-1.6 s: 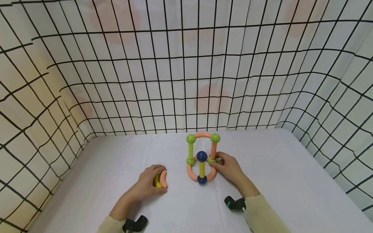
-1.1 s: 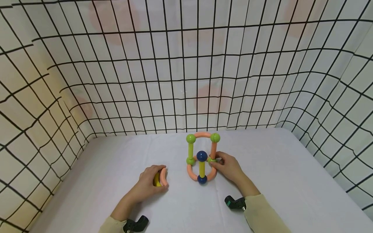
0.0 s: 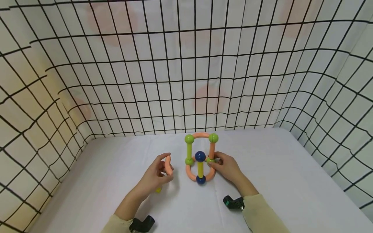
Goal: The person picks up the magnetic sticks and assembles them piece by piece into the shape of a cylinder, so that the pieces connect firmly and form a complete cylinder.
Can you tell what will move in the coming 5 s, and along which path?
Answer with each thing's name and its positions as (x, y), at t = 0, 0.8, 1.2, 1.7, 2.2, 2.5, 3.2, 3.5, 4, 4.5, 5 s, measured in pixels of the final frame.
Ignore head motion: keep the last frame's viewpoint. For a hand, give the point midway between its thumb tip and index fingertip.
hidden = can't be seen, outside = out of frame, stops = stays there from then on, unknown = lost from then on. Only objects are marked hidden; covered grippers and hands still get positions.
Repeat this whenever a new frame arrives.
pink curved magnetic stick: (167, 166) (184, 159) (184, 153) (182, 153) (183, 153) (184, 153) (185, 153) stops
left hand: (175, 165) (191, 155) (188, 146) (184, 145) (185, 147) (186, 147) stops
right hand: (212, 159) (212, 159) (211, 160) (212, 159) (225, 155) (213, 152) (200, 158) (199, 159) (200, 159) (223, 146) (211, 155)

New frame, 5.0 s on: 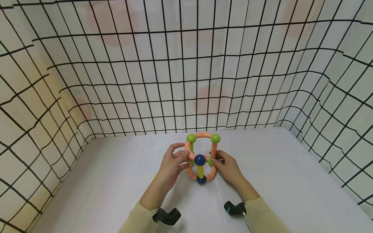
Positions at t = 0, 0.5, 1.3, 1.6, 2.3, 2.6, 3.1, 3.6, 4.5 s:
pink curved magnetic stick: (188, 152) (189, 152) (187, 151) (188, 151) (188, 151) (187, 151) (187, 151) (187, 151) (184, 142)
left hand: (190, 147) (190, 148) (188, 147) (189, 147) (188, 148) (189, 152) (199, 174) (203, 178) (195, 174)

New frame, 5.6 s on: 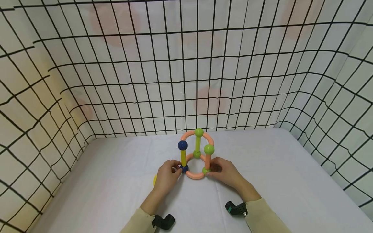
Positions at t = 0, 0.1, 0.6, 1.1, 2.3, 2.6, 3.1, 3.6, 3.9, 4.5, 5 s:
yellow curved magnetic stick: (155, 181) (155, 181) (155, 181) (157, 184) (171, 172) (176, 165) (184, 155) stops
left hand: (185, 166) (184, 165) (169, 166) (160, 176) (174, 164) (177, 158) (184, 150) stops
right hand: (209, 169) (209, 169) (208, 169) (209, 169) (208, 170) (208, 170) (206, 171) (206, 172) (206, 172) (207, 170) (213, 147)

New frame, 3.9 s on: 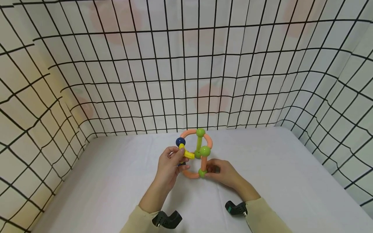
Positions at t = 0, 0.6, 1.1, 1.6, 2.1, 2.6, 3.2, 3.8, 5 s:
yellow curved magnetic stick: (185, 153) (186, 153) (186, 152) (187, 152) (188, 151) (188, 151) (188, 151) (188, 151) (198, 151)
left hand: (185, 149) (185, 148) (186, 149) (186, 149) (187, 149) (183, 149) (182, 156) (184, 162) (191, 163)
right hand: (206, 171) (208, 169) (214, 146) (206, 152) (204, 152) (207, 150) (209, 165) (205, 170) (212, 162)

